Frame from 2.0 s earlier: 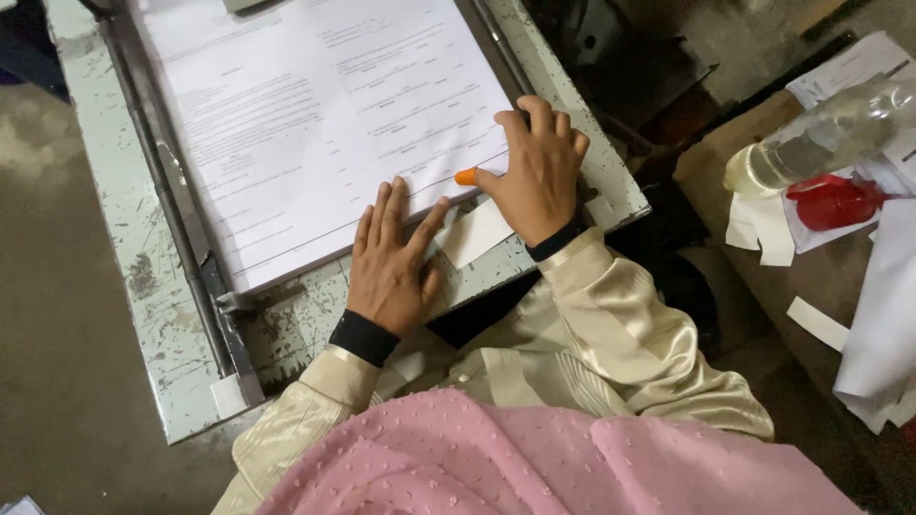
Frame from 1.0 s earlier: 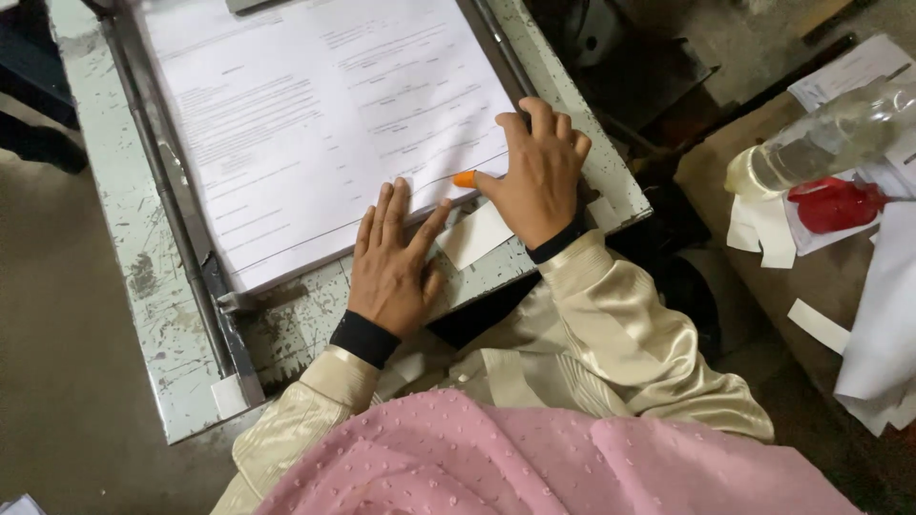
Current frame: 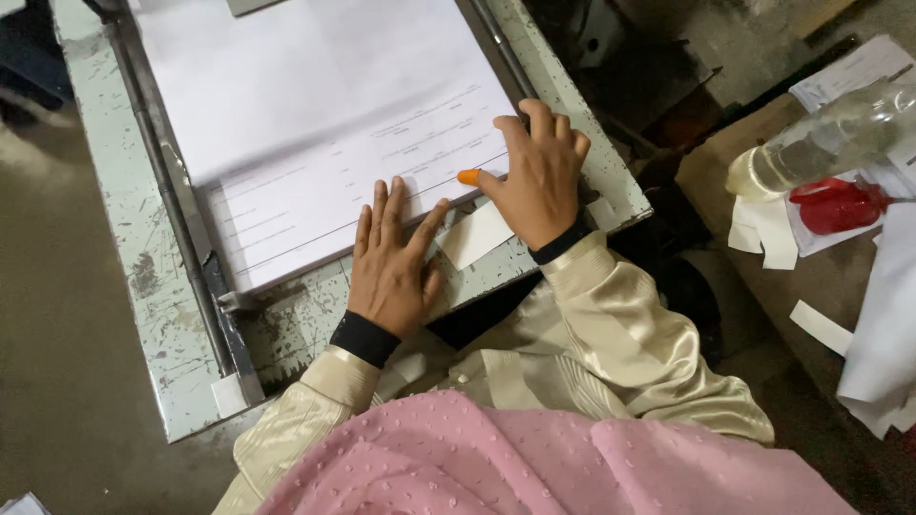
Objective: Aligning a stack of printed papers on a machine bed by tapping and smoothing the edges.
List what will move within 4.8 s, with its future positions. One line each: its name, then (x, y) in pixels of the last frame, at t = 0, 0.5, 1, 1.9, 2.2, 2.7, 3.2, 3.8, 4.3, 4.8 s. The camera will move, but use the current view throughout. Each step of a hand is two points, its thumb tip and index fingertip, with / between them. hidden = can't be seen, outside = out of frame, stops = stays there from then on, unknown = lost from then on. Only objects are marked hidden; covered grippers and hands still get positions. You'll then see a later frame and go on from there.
stack of printed papers: (328, 116) (327, 115) (326, 117) (328, 116) (327, 115) (329, 116) (338, 99) (336, 89) (320, 87) (290, 87)
left hand: (431, 266)/(444, 199) (433, 267)/(441, 201) (434, 267)/(443, 202) (432, 267)/(442, 201) (432, 268)/(441, 203) (433, 269)/(441, 205) (437, 272)/(444, 205) (432, 292)/(444, 226) (425, 255)/(431, 220) (394, 242)/(407, 208)
right hand: (470, 175)/(498, 129) (470, 175)/(502, 133) (455, 176)/(499, 130) (456, 181)/(496, 125) (446, 175)/(501, 135) (442, 173)/(503, 139) (462, 180)/(506, 137) (435, 215)/(470, 179) (282, 365)/(282, 326) (266, 378)/(265, 332)

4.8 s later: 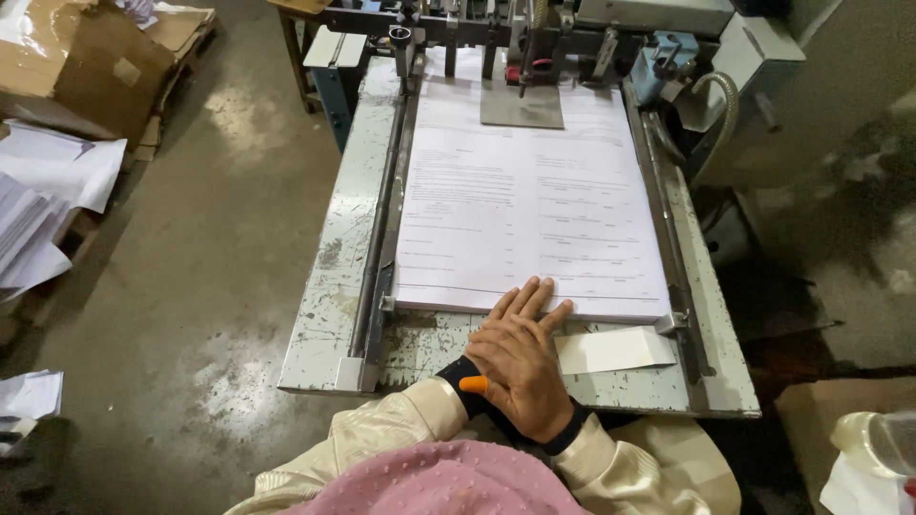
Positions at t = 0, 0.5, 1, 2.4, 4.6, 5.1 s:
left hand: (541, 323)/(567, 301) (565, 339)/(558, 292) (556, 344)/(562, 291) (557, 320)/(569, 291) (549, 317)/(569, 291) (524, 301)/(547, 274)

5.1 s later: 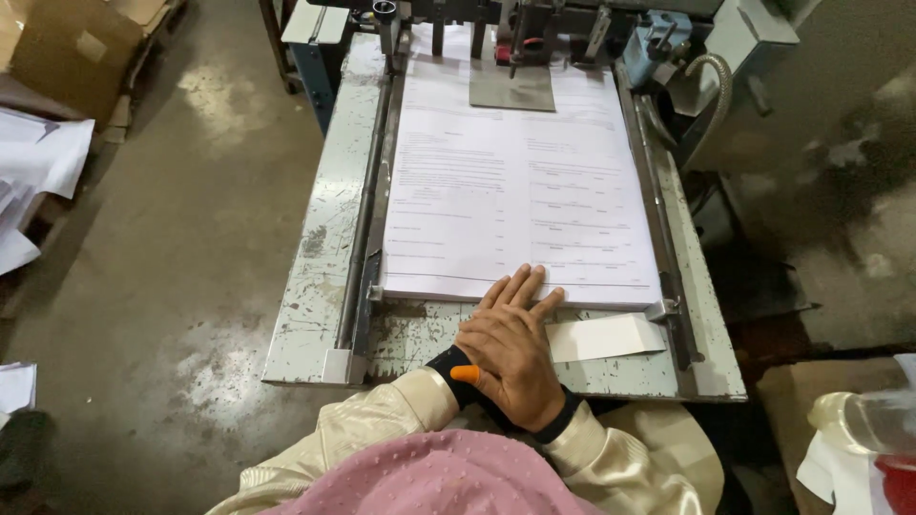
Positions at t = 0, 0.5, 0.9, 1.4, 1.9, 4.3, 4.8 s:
left hand: (515, 299)/(539, 273) (545, 319)/(563, 293) (545, 320)/(563, 291) (548, 321)/(565, 292) (543, 317)/(558, 287) (527, 307)/(550, 281) (549, 322)/(564, 293)

